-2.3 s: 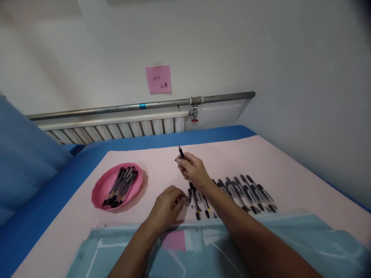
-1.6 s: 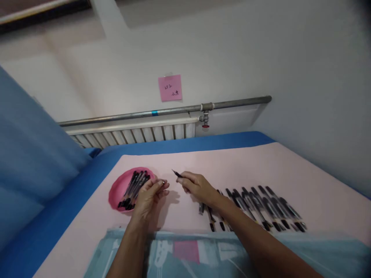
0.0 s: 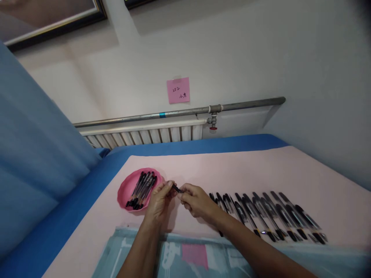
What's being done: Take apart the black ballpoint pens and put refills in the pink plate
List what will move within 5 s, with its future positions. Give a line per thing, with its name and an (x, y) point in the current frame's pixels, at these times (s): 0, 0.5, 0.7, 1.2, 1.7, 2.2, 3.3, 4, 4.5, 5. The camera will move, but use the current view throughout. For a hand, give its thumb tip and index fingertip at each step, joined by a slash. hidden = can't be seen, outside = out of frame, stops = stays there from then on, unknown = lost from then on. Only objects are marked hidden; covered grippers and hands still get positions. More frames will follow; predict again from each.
black ballpoint pen: (180, 192) (182, 196) (183, 196) (179, 191) (180, 189) (180, 190) (180, 191) (179, 191) (182, 196) (206, 167)
small metal pen tip: (173, 185) (170, 182) (170, 181) (171, 182) (171, 182) (170, 181) hidden (171, 183) (186, 169) (200, 157)
left hand: (173, 182)/(173, 184) (171, 181)/(174, 178) (172, 181)/(174, 178) (172, 182)/(173, 180) (172, 181)/(173, 180) (172, 182)/(174, 179) (170, 180)/(172, 183) (172, 182)/(173, 183) (173, 183)/(174, 185) (205, 204)/(203, 203)
right hand: (180, 195)/(181, 197) (178, 192)/(180, 193) (179, 191)/(181, 193) (178, 192)/(179, 196) (180, 192)/(181, 198) (180, 193)/(181, 199) (179, 194)/(180, 199) (178, 192)/(179, 197) (178, 193)/(178, 196) (203, 167)/(203, 169)

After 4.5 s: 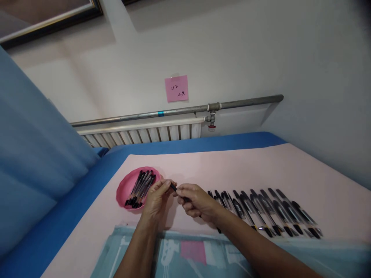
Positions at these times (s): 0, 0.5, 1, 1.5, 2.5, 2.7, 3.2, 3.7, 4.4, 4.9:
black ballpoint pen: (180, 194) (204, 165) (200, 168) (178, 188) (180, 190) (180, 190) (175, 183) (132, 175) hidden hidden
small metal pen tip: (185, 168) (199, 155) (193, 158) (170, 183) hidden hidden hidden hidden hidden hidden
clear and black pen cap: hidden (209, 206) (193, 205) (163, 179) (176, 186) (175, 186) (168, 177) (134, 171) hidden hidden
black ballpoint pen: hidden (210, 224) (210, 224) (210, 224) (210, 224) (210, 224) (210, 224) (210, 224) (210, 224) (222, 217)
left hand: (171, 182)/(172, 183) (203, 202)/(202, 200) (194, 209)/(193, 206) (162, 179)/(161, 179) (180, 187)/(176, 189) (180, 188)/(176, 190) (173, 180)/(172, 179) (134, 179)/(133, 172) (189, 194)/(191, 196) (211, 204)/(209, 209)
right hand: (176, 191)/(177, 194) (201, 165)/(201, 166) (198, 168)/(198, 170) (179, 190)/(179, 195) (181, 196)/(175, 192) (182, 197)/(176, 193) (179, 190)/(176, 181) (181, 190)/(176, 184) (227, 183)/(221, 180) (238, 186)/(231, 185)

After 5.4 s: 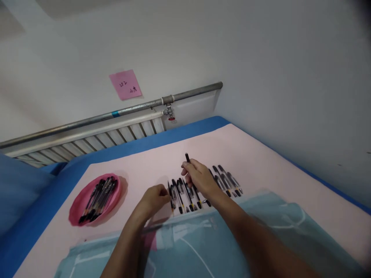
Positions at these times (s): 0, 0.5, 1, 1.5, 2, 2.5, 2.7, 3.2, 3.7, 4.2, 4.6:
black ballpoint pen: (191, 167) (182, 167) (174, 175) (161, 187) (163, 185) (162, 184) (164, 183) (168, 175) (165, 179) (161, 184) (162, 182)
thin black pen refill: (170, 195) (165, 193) (156, 181) (144, 173) (145, 173) (145, 173) (158, 175) (168, 169) (165, 174) (160, 180) hidden
small metal pen tip: hidden (162, 199) (162, 199) (162, 199) (162, 199) (162, 199) (162, 199) (164, 197) (153, 183) (150, 175) (154, 177)
left hand: (170, 196)/(168, 197) (167, 197)/(166, 201) (158, 184)/(157, 189) (146, 172)/(145, 175) (147, 173)/(146, 176) (148, 173)/(149, 177) (160, 178)/(162, 178) (164, 201)/(170, 199) (158, 183)/(159, 182) (154, 176)/(154, 173) (159, 176)/(159, 176)
right hand: (184, 163)/(183, 169) (181, 168)/(182, 176) (173, 178)/(177, 185) (165, 188)/(165, 195) (166, 187)/(167, 194) (167, 186)/(168, 193) (168, 184)/(168, 190) (172, 177)/(175, 186) (169, 181)/(173, 190) (165, 186)/(169, 196) (167, 184)/(169, 191)

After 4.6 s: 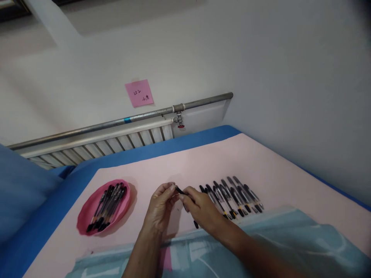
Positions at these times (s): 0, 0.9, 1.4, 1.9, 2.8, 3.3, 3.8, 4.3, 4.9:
black ballpoint pen: (183, 193) (183, 195) (182, 193) (181, 193) (181, 194) (182, 205) (201, 181) (197, 181) (181, 198)
small metal pen tip: (175, 187) (177, 191) hidden hidden hidden (172, 193) (195, 167) (191, 169) (174, 192)
clear and black pen cap: hidden hidden hidden hidden hidden hidden (185, 202) (170, 201) (163, 184)
left hand: (174, 186)/(173, 186) (176, 186)/(175, 190) (175, 184)/(176, 188) (177, 187)/(177, 189) (177, 188)/(178, 190) (173, 188)/(177, 188) (184, 200)/(180, 200) (171, 203)/(168, 205) (164, 185)/(163, 184)
right hand: (182, 195)/(185, 203) (182, 198)/(184, 206) (182, 196)/(184, 206) (182, 196)/(184, 205) (180, 198)/(181, 203) (179, 197)/(180, 208) (198, 176)/(196, 181) (194, 180)/(193, 185) (181, 201)/(183, 210)

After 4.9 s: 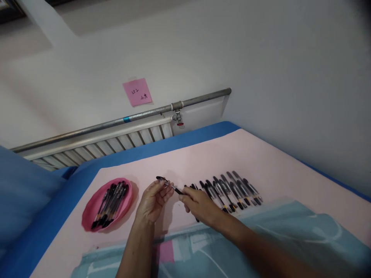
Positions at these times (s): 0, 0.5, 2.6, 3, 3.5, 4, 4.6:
clear and black pen cap: (163, 181) (171, 183) hidden hidden hidden hidden hidden
black ballpoint pen: (192, 204) (192, 204) (192, 204) (192, 204) (187, 204) (195, 182) (198, 179)
thin black pen refill: hidden hidden hidden hidden (193, 210) (192, 207) (179, 195)
left hand: (164, 181)/(164, 180) (176, 185)/(173, 186) unknown
right hand: (181, 196)/(184, 205) (182, 196)/(178, 186) (184, 193)/(180, 190) (200, 173)/(196, 171) (198, 176)/(193, 174) (190, 183)/(189, 187) (193, 179)/(193, 183)

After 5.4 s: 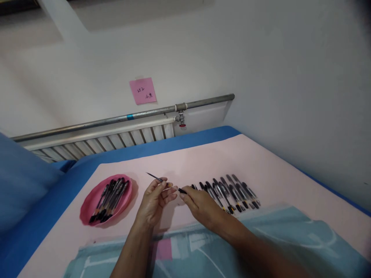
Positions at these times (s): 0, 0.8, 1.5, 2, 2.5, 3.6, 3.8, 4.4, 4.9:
black ballpoint pen: (185, 192) (188, 191) (203, 177) (200, 179) (185, 190) (184, 193) stops
thin black pen refill: (158, 179) (171, 180) (197, 167) (192, 170) (178, 185) hidden hidden hidden hidden
small metal pen tip: hidden hidden (202, 217) (180, 209) (169, 185) (175, 188) (176, 187) (174, 189) (175, 190)
left hand: (168, 182)/(165, 179) (177, 186)/(179, 184) (202, 217)/(201, 216) (183, 207)/(181, 213) (171, 186)/(170, 184) (175, 186)/(175, 188) (176, 186)/(176, 185) (174, 184)/(175, 187) (176, 186)/(175, 192)
right hand: (182, 193)/(182, 199) (184, 191)/(185, 196) (197, 177)/(195, 181) (194, 180)/(193, 185) (184, 192)/(183, 198) (185, 195)/(183, 197) (184, 194)/(184, 199) stops

